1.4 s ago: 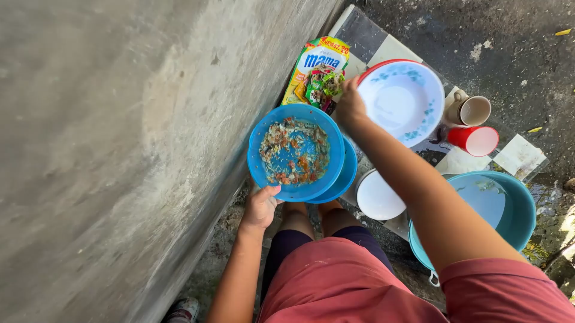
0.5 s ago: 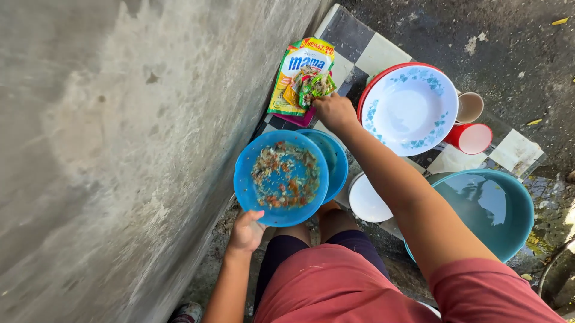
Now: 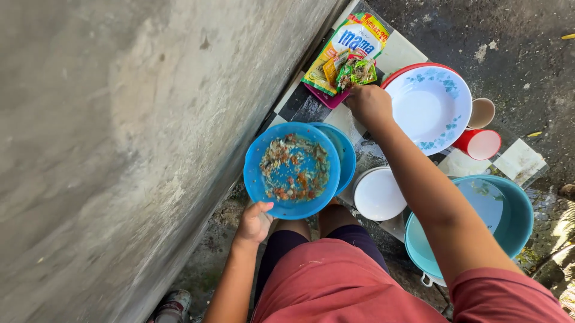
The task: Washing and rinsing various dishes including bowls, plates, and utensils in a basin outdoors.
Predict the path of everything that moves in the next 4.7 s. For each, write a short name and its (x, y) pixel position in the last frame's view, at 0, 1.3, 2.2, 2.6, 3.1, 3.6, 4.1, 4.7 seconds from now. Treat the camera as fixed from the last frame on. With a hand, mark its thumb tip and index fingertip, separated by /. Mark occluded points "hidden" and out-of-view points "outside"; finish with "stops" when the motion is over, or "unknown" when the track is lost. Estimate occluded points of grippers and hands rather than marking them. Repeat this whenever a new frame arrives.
blue plastic bowl: (292, 170) (331, 147) (354, 83) (360, 61) (382, 66) (347, 80) (338, 77) (375, 73)
Mama soap pouch with pink tray: (346, 59) (318, 76) stops
left hand: (267, 204)/(275, 183) (294, 178)/(280, 115) (297, 116)/(295, 39) (295, 73)/(316, 8) (315, 54)/outside (254, 214)/(251, 182) (237, 230)/(234, 199) (253, 192)/(256, 161)
right hand: (350, 100)/(349, 95) (332, 174)/(314, 164) (358, 107)/(334, 91) (408, 115)/(440, 38) (408, 122)/(423, 78) (341, 124)/(375, 92) (341, 125)/(364, 100) (345, 125)/(406, 104)

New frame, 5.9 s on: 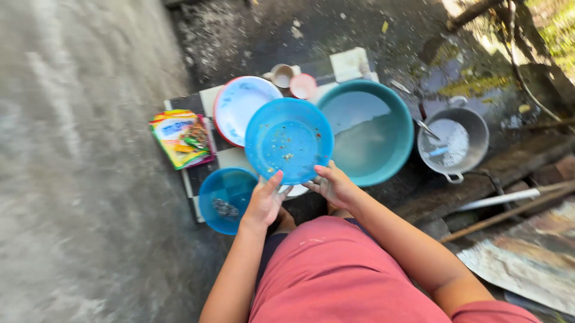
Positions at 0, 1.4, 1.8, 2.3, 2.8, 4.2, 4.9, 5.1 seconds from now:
blue plastic bowl: (288, 141) (213, 177) (140, 288) (162, 306) (178, 257) (400, 148) (550, 129) (565, 138)
steel wool scourer: (226, 209) (226, 209) (226, 209) (191, 195) (242, 171) (473, 228) (561, 163) outside
left hand: (279, 174)/(275, 159) (218, 209)/(211, 194) outside/(150, 301) outside (184, 296)/(177, 277) (395, 155)/(370, 143) (533, 137)/(511, 122) (548, 142)/(526, 126)
right hand: (318, 167)/(312, 153) (346, 139)/(343, 126) (237, 203)/(224, 196) (208, 231)/(187, 217) (236, 184)/(240, 179) (492, 233)/(502, 224) outside outside

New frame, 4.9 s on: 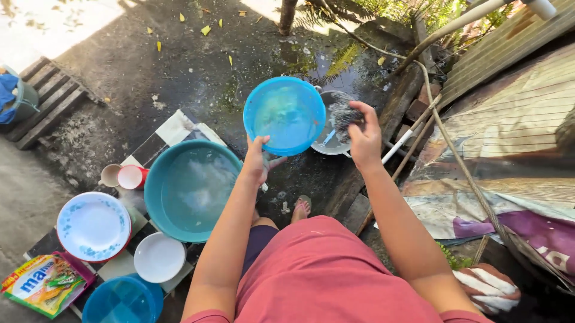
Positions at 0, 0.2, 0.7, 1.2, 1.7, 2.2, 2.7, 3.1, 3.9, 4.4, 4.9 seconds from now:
blue plastic bowl: (284, 116) (304, 112) (316, 90) (337, 83) (351, 87) (363, 106) (353, 100) (356, 101) (373, 86) (370, 77) (359, 83)
steel wool scourer: (345, 118) (357, 106) (367, 124) (369, 126) (372, 140) (375, 164) (409, 140) hidden hidden hidden hidden
left hand: (266, 137)/(259, 126) (283, 130)/(276, 120) (299, 109)/(306, 107) (318, 102)/(307, 92) (327, 106)/(314, 90) (333, 111)/(327, 106) (329, 112)/(322, 105) (332, 111)/(324, 109) (296, 121)/(291, 128) (294, 122)/(291, 127) (320, 113)/(313, 112)
right hand: (352, 126)/(354, 106) (365, 110)/(366, 92) (372, 111)/(363, 104) (382, 94)/(360, 105) (388, 103)/(363, 108) (389, 136)/(373, 127) (391, 133)/(404, 120) (365, 140)/(380, 112) (367, 117)/(374, 112) (365, 107)/(369, 103) (362, 111)/(366, 105)

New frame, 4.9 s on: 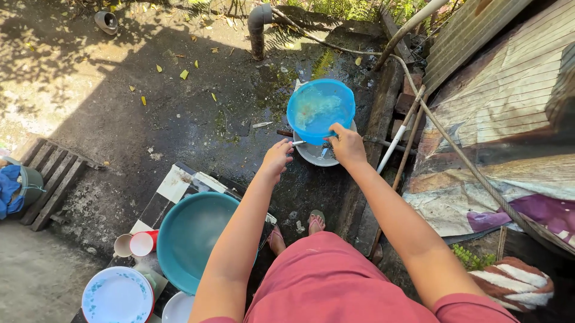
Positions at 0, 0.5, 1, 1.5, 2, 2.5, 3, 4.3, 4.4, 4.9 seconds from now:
blue plastic bowl: (321, 111) (332, 142) (361, 76) (382, 46) (291, 119) (183, 248) (173, 256) (230, 230) (236, 224) (282, 196)
steel wool scourer: hidden (342, 165) (373, 118) (383, 95) hidden hidden hidden (223, 237) (240, 235) (266, 180)
left hand: (291, 143)/(287, 140) (275, 158)/(276, 158) (371, 93)/(352, 71) (384, 72)/(370, 52) (261, 147)/(264, 148) (175, 277)/(185, 262) (197, 271)/(157, 273) (216, 263)/(206, 244) (224, 256)/(210, 237) (265, 223)/(247, 199)
right hand: (329, 138)/(332, 131) (338, 153)/(343, 146) (378, 95)/(371, 100) (395, 71)/(382, 72) (313, 148)/(314, 140) (217, 264)/(208, 253) (252, 230)/(257, 219) (234, 243)/(217, 229) (250, 239)/(234, 226) (262, 188)/(267, 172)

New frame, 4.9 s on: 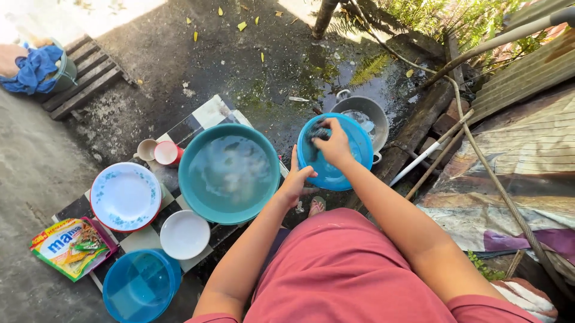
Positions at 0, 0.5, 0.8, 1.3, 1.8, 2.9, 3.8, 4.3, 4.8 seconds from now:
blue plastic bowl: (334, 152) (344, 135) (358, 133) (353, 125) (350, 128) (360, 125) (358, 116) stops
steel wool scourer: (320, 134) (354, 121) (346, 114) (346, 152) (341, 107) (338, 113) (344, 105) (356, 98) (335, 119)
left hand: (312, 171)/(294, 147) (325, 154)/(307, 130) (337, 153)/(324, 126) (329, 144)/(312, 118) (332, 145)/(311, 120) (342, 143)/(319, 124) (339, 134)/(317, 116) (337, 131)/(314, 115) (340, 131)/(323, 112)
right hand: (314, 140)/(324, 126) (358, 132)/(352, 123) (345, 120)/(349, 106) (355, 154)/(342, 152) (347, 117)/(346, 110) (339, 112)/(343, 104) (351, 110)/(351, 107) (356, 110)/(358, 107) (334, 122)/(327, 117)

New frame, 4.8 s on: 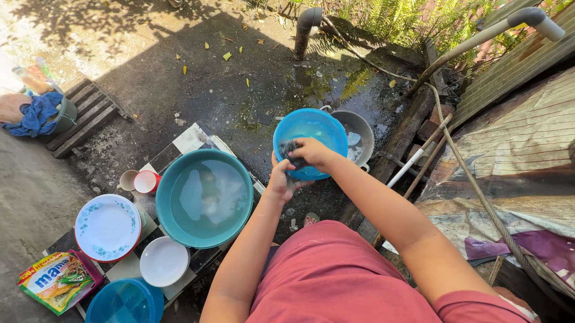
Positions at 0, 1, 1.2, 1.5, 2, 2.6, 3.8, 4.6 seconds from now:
blue plastic bowl: (310, 144) (314, 147) (310, 150) (308, 148) (299, 141) (362, 103) (194, 210) (220, 214)
steel wool scourer: (292, 153) (301, 132) (296, 130) (305, 138) (320, 150) (374, 142) (267, 198) hidden
left hand: (291, 167)/(281, 146) (292, 165)/(276, 145) (288, 169)/(272, 145) (287, 165)/(271, 148) (294, 151)/(265, 136) (363, 133)/(348, 90) (213, 230)/(174, 224) (186, 226)/(199, 220)
right hand: (290, 156)/(285, 151) (310, 142)/(312, 138) (307, 139)/(307, 132) (320, 152)/(325, 147) (316, 148)/(317, 141) (367, 140)/(374, 136) (265, 206)/(269, 191) (228, 208)/(225, 201)

